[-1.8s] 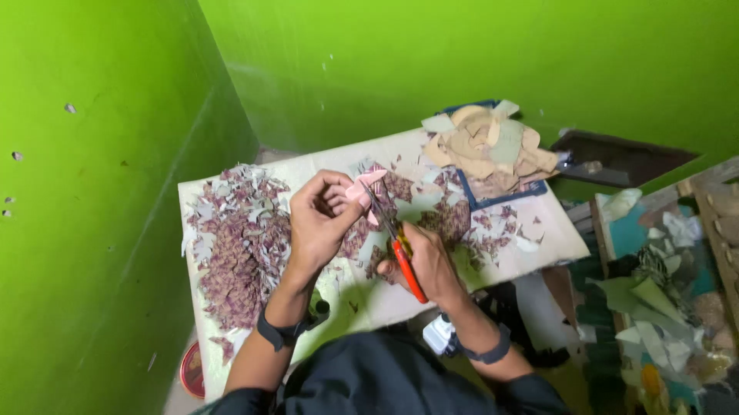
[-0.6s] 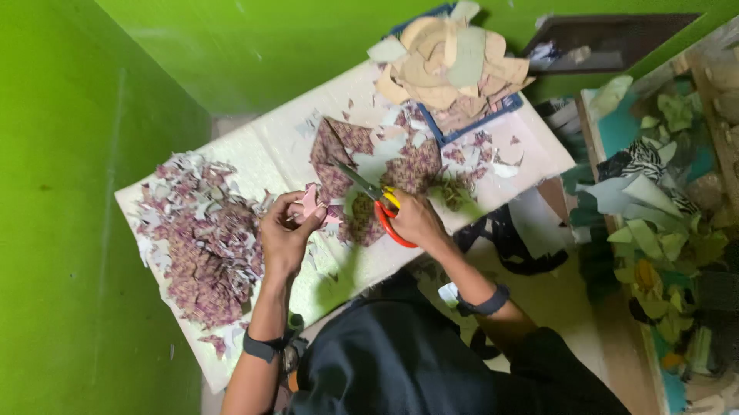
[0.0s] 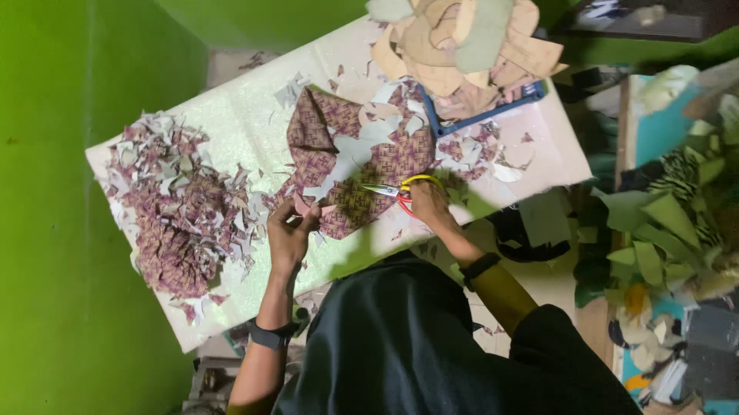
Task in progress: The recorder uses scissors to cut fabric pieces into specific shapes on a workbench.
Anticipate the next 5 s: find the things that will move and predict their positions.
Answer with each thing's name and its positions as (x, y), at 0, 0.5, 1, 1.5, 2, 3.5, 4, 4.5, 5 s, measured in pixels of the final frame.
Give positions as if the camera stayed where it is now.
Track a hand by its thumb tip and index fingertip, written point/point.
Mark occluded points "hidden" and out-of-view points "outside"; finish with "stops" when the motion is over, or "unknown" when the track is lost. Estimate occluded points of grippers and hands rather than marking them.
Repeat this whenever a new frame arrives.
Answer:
scissors with red and yellow handles: (400, 193) (391, 190) (409, 189) (409, 189) (409, 189) (409, 189) (428, 173) (442, 160) (447, 138)
small pink template: (308, 209) (311, 228) (292, 260) (224, 276) (168, 293) (335, 216) (402, 190) (403, 172) (434, 170)
small patterned fabric cutout: (307, 203) (308, 219) (286, 255) (222, 268) (190, 235) hidden hidden hidden hidden
left hand: (317, 207)/(315, 206) (320, 227)/(310, 230) (297, 263)/(288, 257) (220, 284)/(214, 276) (174, 297)/(170, 291) (320, 219)/(319, 217) (389, 195)/(385, 194) (393, 179)/(383, 181) (411, 165)/(403, 162)
right hand: (416, 200)/(413, 194) (384, 191)/(388, 184) (303, 250)/(295, 245) (238, 264)/(233, 255) (192, 243)/(183, 231) (380, 186)/(380, 182) (449, 189)/(444, 164) (458, 167)/(452, 147) (444, 170)/(448, 162)

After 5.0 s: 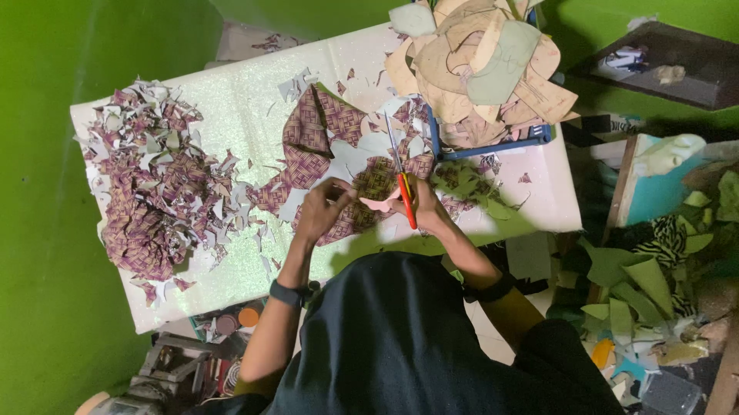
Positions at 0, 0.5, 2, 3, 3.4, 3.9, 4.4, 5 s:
scissors with red and yellow handles: (401, 173) (413, 174) (401, 132) (431, 149) (399, 142) (380, 219) (369, 158) (359, 134)
small pink template: (378, 204) (396, 211) (379, 166) (390, 179) (367, 163) (389, 220) (370, 204) (351, 185)
purple patterned fabric sheet with white backing: (343, 164) (346, 168) (335, 135) (325, 144) (327, 141) (336, 137) (326, 131) (333, 148)
left hand: (354, 195)/(349, 190) (341, 201)/(335, 184) (296, 157)/(306, 135) (235, 159)/(237, 155) (296, 166)/(343, 209) (303, 133)/(325, 136) (301, 141)/(314, 136) (359, 189)/(358, 166)
right hand: (386, 206)/(394, 198) (409, 201)/(411, 185) (379, 168)/(392, 150) (386, 173)/(401, 160) (371, 155)/(385, 146) (384, 216)/(377, 206) (368, 184)/(368, 166) (351, 169)/(352, 141)

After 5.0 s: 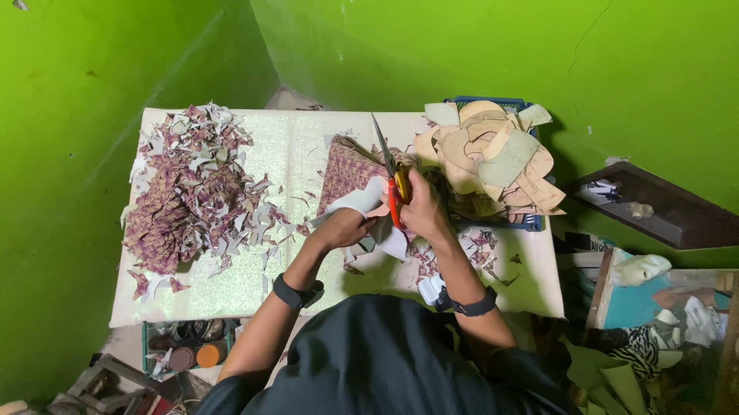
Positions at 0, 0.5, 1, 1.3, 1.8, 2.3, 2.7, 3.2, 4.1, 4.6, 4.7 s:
scissors with red and yellow handles: (393, 175) (377, 210) (388, 212) (397, 183) (406, 193) (433, 196) (397, 201) (410, 172) (363, 240) (357, 210) (340, 213)
small pink template: (379, 210) (367, 224) (374, 228) (386, 213) (395, 214) (409, 214) (380, 221) (382, 202) (349, 231) (327, 229) (317, 232)
purple patterned fabric sheet with white backing: (360, 190) (359, 174) (362, 176) (363, 181) (363, 194) (358, 190) (361, 186) (359, 186) (353, 179) (333, 182) (328, 180)
left hand: (379, 221)/(382, 204) (330, 156)/(372, 163) (348, 173)/(363, 176) (349, 170)/(369, 179) (364, 216)/(363, 189) (320, 164)/(326, 154) (332, 174)/(326, 170) (340, 184)/(334, 177) (319, 191)/(330, 191) (311, 192)/(326, 203) (305, 192)/(317, 204)
right hand: (382, 197)/(389, 176) (378, 211)/(382, 200) (385, 221)/(382, 182) (392, 200)/(397, 185) (405, 204)/(411, 183) (407, 211)/(422, 204) (381, 219)/(390, 207) (379, 200)/(393, 188) (360, 238)/(355, 227) (336, 225)/(351, 213) (325, 224)/(340, 215)

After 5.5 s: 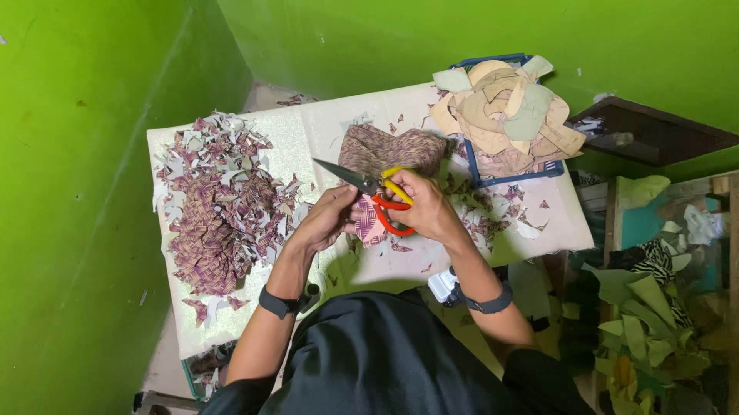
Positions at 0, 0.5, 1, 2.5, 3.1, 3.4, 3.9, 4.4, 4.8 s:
scissors with red and yellow handles: (374, 189) (374, 176) (377, 175) (442, 162) (445, 190) (422, 246) (411, 241) (403, 223) (405, 223)
small pink template: (373, 229) (366, 211) (371, 213) (381, 199) (365, 176) (366, 165) (374, 164) (378, 167) (381, 166)
left hand: (356, 190)/(368, 195) (368, 216)/(369, 188) (368, 213)/(369, 189) (386, 196)/(368, 177) (372, 182)/(349, 156) (370, 170)/(346, 150) (380, 169)/(355, 153) (385, 174)/(355, 153) (387, 172)/(354, 153)
right hand: (387, 213)/(388, 188) (382, 202)/(390, 178) (386, 201)/(394, 180) (387, 186)/(418, 175) (421, 206)/(430, 204) (429, 260)/(413, 261) (414, 253)/(401, 268) (409, 232)/(396, 251) (413, 233)/(402, 252)

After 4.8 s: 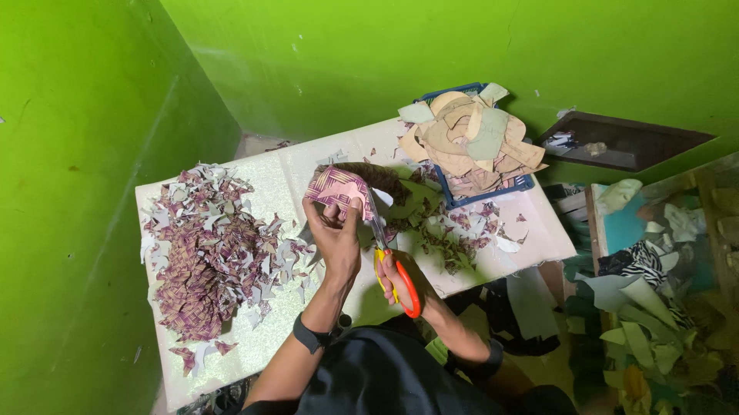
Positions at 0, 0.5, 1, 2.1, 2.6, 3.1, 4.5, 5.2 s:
scissors with red and yellow handles: (382, 248) (383, 251) (383, 245) (395, 249) (397, 263) (399, 261) (408, 213) (402, 205)
small pink template: (351, 196) (348, 196) (352, 199) (356, 216) (357, 223) (363, 233) hidden (355, 218)
purple patterned fabric sheet with white backing: (360, 190) (354, 191) (354, 193) (356, 198) (356, 201) (361, 203) (354, 222) (345, 241)
left hand: (357, 201)/(325, 187) (355, 204)/(327, 192) (359, 210)/(331, 191) (358, 225)/(347, 191) (355, 237)/(354, 196) (360, 248)/(363, 203) (326, 237)/(334, 213) (360, 233)/(358, 201)
right hand: (389, 257)/(383, 277) (391, 263)/(386, 284) (392, 259)/(383, 276) (411, 263)/(400, 282) (413, 275)/(409, 294) (423, 277)/(408, 293) (389, 237)/(396, 243) (372, 220)/(390, 218)

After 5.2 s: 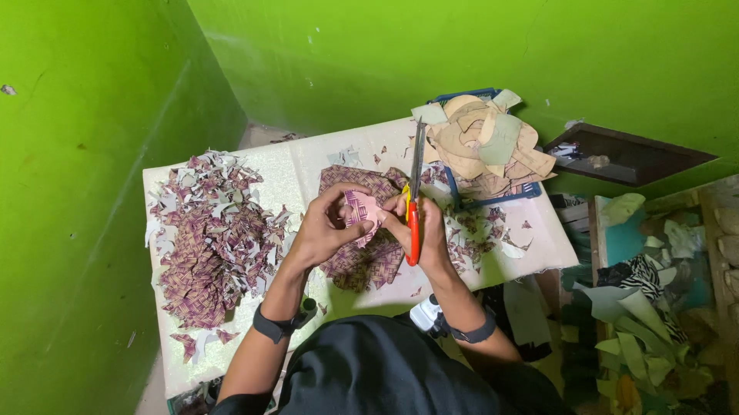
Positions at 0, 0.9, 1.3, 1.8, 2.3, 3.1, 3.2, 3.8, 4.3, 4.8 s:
scissors with red and yellow handles: (413, 202) (418, 207) (414, 209) (427, 211) (430, 207) (421, 214) (421, 215) (432, 217) stops
small pink template: (366, 212) (374, 220) (374, 214) (383, 212) (382, 208) (384, 212) (385, 215) (376, 226) (373, 227) (371, 230)
small patterned fabric cutout: (358, 216) (370, 227) (379, 222) (381, 222) (382, 216) (381, 224) (381, 225) (382, 235) stops
left hand: (370, 227)/(370, 195) (368, 214)/(369, 207) (370, 214)/(371, 207) (366, 215)/(366, 206) (362, 222)/(366, 208) (373, 223)/(371, 213) (372, 220)/(371, 213) (362, 245)/(384, 216) (358, 256)/(387, 217) (365, 261)/(387, 213)
right hand: (382, 214)/(401, 214) (388, 220)/(404, 216) (387, 227)/(404, 218) (395, 224)/(415, 217) (399, 215)/(419, 214) (396, 222)/(412, 218) (395, 225)/(412, 220) (404, 223)/(419, 221) stops

